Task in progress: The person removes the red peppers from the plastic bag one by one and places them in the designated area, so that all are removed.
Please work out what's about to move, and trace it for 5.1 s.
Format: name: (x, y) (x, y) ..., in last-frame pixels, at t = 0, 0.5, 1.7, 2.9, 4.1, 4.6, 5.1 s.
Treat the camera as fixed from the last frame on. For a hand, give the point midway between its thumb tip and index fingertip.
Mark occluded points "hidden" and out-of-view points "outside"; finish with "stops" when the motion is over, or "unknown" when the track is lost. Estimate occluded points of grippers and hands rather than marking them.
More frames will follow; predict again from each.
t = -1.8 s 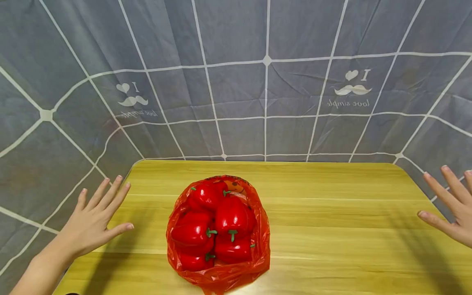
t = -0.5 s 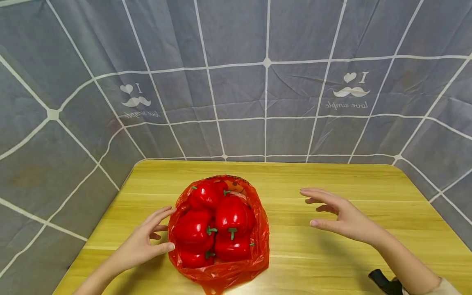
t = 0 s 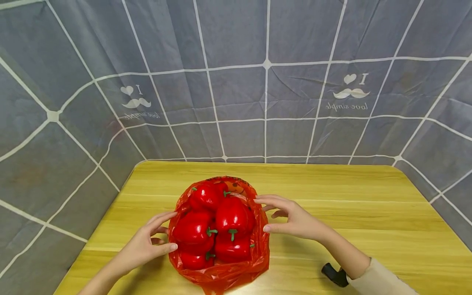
red bell pepper: (232, 216) (232, 216) (232, 217) (246, 208) (285, 193) (289, 193) (289, 194)
right hand: (258, 215) (240, 216) (230, 221) (247, 210) (285, 198) (289, 197) (288, 196)

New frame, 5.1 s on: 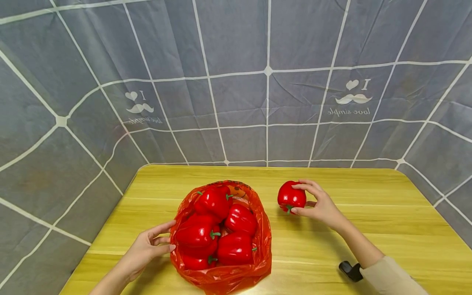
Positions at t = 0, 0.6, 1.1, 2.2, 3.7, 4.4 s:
red bell pepper: (291, 197) (288, 195) (284, 189) (276, 174) stops
right hand: (290, 199) (286, 197) (282, 191) (274, 175) stops

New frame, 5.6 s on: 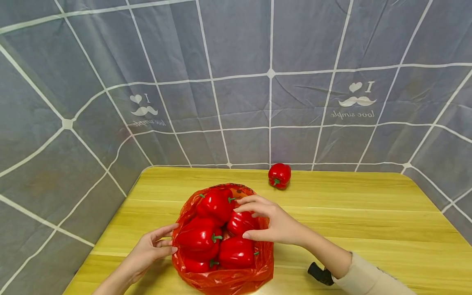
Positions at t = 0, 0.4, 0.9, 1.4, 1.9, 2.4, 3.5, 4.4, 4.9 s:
red bell pepper: (199, 236) (199, 236) (199, 236) (199, 236) (198, 236) (198, 237) (209, 228) (225, 219) (241, 214)
right hand: (237, 224) (222, 233) (207, 241) (201, 242) (198, 242) (197, 242) (211, 231) (229, 224) (245, 220)

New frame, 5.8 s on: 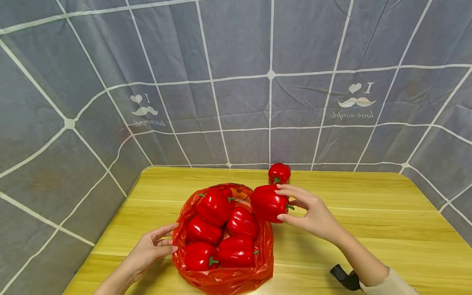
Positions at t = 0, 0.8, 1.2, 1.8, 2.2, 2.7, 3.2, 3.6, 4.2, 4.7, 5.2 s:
red bell pepper: (270, 203) (295, 196) (304, 195) (311, 195) (312, 195) (311, 192) (308, 187) (306, 182) (304, 178) stops
right hand: (275, 206) (300, 198) (309, 195) (314, 193) (314, 193) (312, 190) (307, 186) (305, 181) (303, 176) stops

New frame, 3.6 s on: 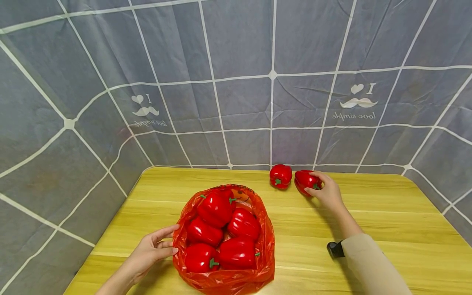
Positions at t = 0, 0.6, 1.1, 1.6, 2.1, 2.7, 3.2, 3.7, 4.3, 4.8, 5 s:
right hand: (307, 182) (304, 177) (304, 176) (301, 176) (281, 181) (254, 191) (231, 196) (220, 198) (214, 201) stops

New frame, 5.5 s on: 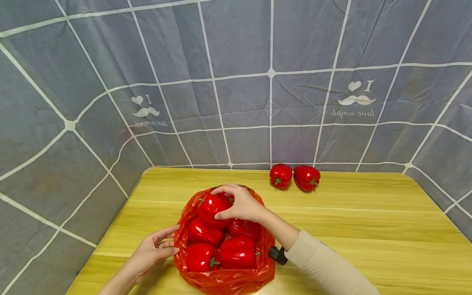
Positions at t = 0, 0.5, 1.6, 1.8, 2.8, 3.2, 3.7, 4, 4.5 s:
red bell pepper: (215, 210) (217, 208) (242, 213) (250, 211) (294, 205) (310, 206) (326, 208) (331, 209) (338, 207)
left hand: (177, 237) (178, 238) (179, 249) stops
right hand: (210, 205) (213, 203) (237, 209) (245, 208) (291, 200) (307, 202) (323, 205) (329, 204) (336, 201)

